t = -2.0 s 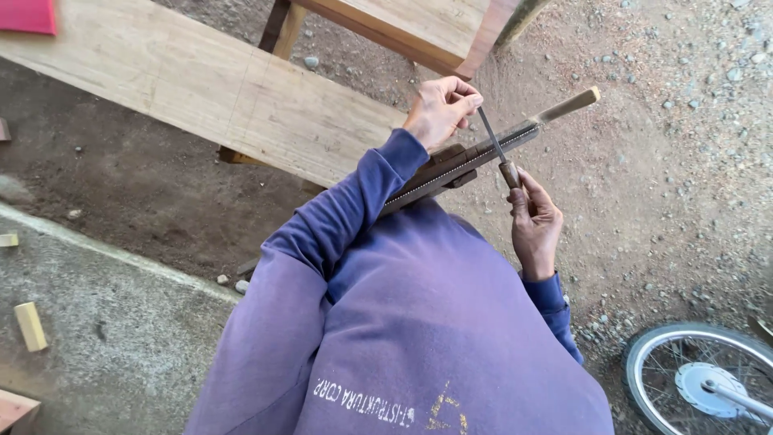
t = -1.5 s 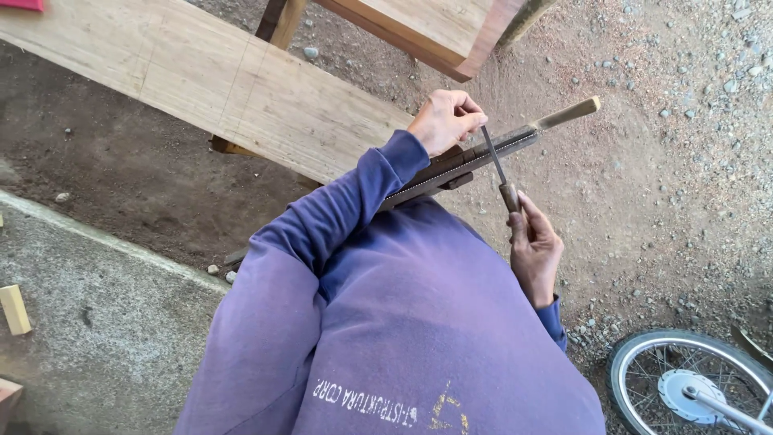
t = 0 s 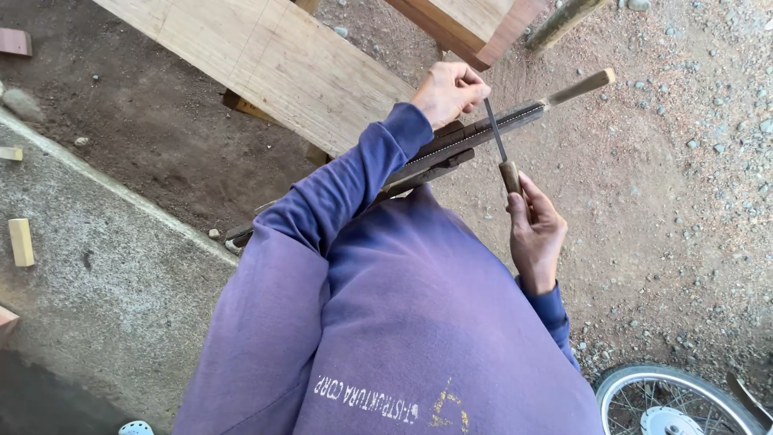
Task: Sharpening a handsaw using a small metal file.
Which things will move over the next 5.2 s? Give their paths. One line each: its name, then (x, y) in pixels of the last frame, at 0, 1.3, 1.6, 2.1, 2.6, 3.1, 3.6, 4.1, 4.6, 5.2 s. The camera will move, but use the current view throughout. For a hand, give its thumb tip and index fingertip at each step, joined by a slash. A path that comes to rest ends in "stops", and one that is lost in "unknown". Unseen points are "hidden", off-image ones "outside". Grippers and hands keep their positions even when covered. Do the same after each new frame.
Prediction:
small metal file with wooden handle: (502, 153) (518, 146) (541, 150) (549, 165) (535, 163) (481, 167) (477, 185) (473, 185) (480, 177) (482, 192)
left hand: (488, 90)/(482, 90) (480, 167)/(459, 123) (421, 194)/(416, 170) (424, 188)/(421, 169) (459, 171)/(427, 136) (465, 102)/(463, 109) (459, 123)/(458, 123) (458, 120)/(456, 122) (426, 204)/(426, 147) (413, 200)/(432, 157)
right hand: (513, 197)/(524, 174) (520, 192)/(531, 170) (537, 199)/(549, 176) (549, 212)/(559, 190) (544, 208)/(550, 186) (493, 210)/(501, 188) (487, 230)/(496, 208) (481, 229)/(489, 206) (487, 220)/(494, 197) (488, 231)/(496, 210)

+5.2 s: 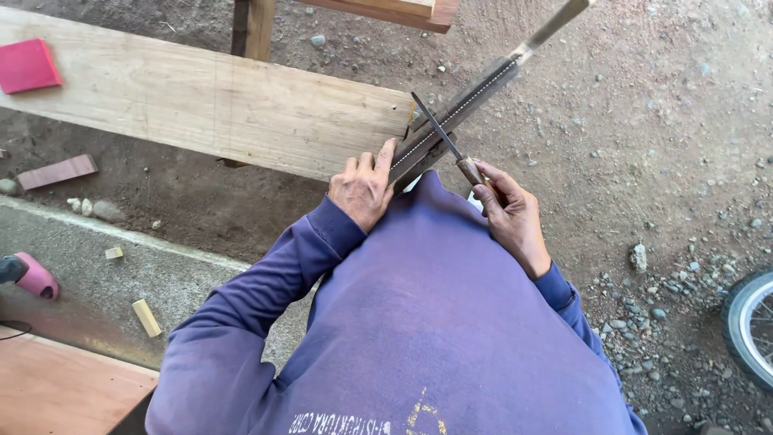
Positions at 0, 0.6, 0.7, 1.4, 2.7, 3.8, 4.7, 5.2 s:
small metal file with wooden handle: (455, 151) (459, 144) (459, 145) (464, 127) (453, 101) (459, 117) (446, 73) (451, 119)
left hand: (389, 183)/(389, 136) (429, 83)/(430, 82) (429, 81)/(429, 82) (437, 57)/(433, 55) (429, 33)/(424, 34) (435, 49)/(428, 50) (422, 0)/(414, 1) (431, 52)/(424, 51)
right hand: (475, 188)/(476, 163) (474, 189)/(478, 156) (473, 191)/(478, 157) (481, 173)/(487, 142) (466, 145)/(468, 114) (471, 159)/(475, 129) (454, 122)/(458, 92) (460, 163)/(469, 134)

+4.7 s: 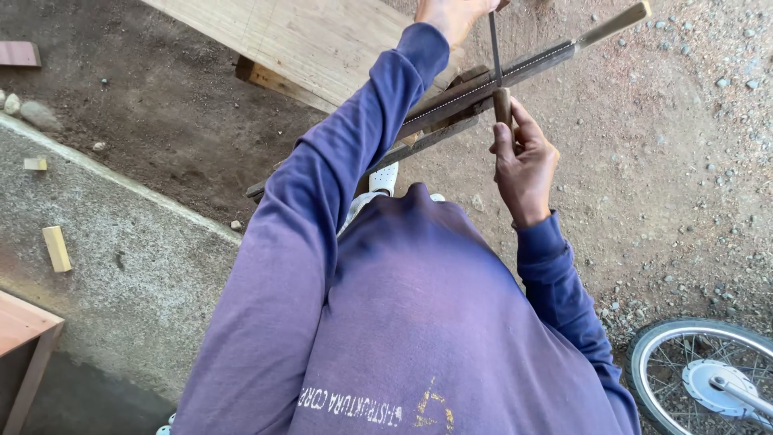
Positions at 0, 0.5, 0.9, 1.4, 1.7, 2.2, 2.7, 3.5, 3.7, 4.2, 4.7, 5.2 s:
small metal file with wooden handle: (499, 77) (493, 123) (497, 126) (498, 128) (498, 129) (499, 126) (500, 120) (500, 118) (495, 127) (497, 129) (497, 108) (496, 111)
left hand: outside (490, 52)/(483, 49) (491, 51)/(488, 50) (492, 58)/(488, 57) (489, 54)/(486, 53) (493, 54)/(489, 52) (496, 49)/(491, 48) (495, 34)/(490, 37) (488, 54)/(484, 53) (495, 55)/(492, 54) (494, 34)/(488, 34) (489, 37)/(484, 38)
right hand: (498, 126)/(510, 98) (492, 167)/(511, 141) (497, 171)/(516, 146) (499, 172)/(515, 146) (499, 174)/(515, 148) (501, 172)/(515, 143) (502, 165)/(514, 136) (499, 163)/(518, 136) (496, 173)/(513, 147) (495, 175)/(513, 146) (498, 152)/(508, 125) (497, 156)/(509, 126)

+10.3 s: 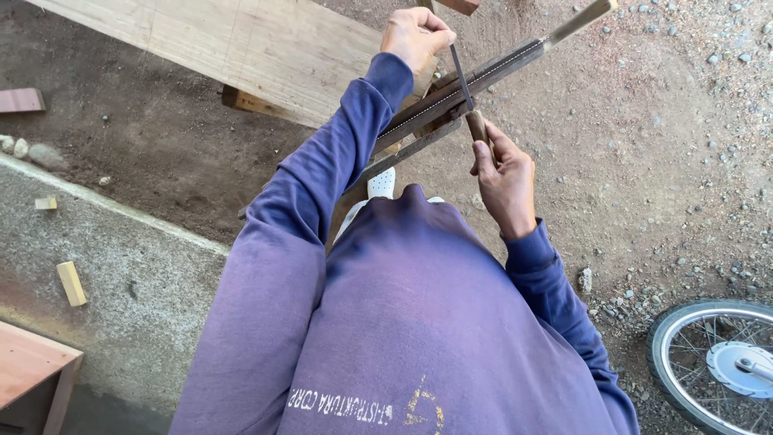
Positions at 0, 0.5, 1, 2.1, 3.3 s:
small metal file with wooden handle: (469, 103) (469, 86) (473, 120) (471, 125) (470, 111)
left hand: (453, 37)/(446, 36) (455, 22)/(447, 23) (460, 47)/(455, 49) (459, 53)/(454, 54) (457, 42)/(452, 41)
right hand: (477, 145)/(483, 119) (477, 127)/(483, 97) (475, 165)/(489, 136) (472, 168)/(482, 138) (473, 153)/(477, 123)

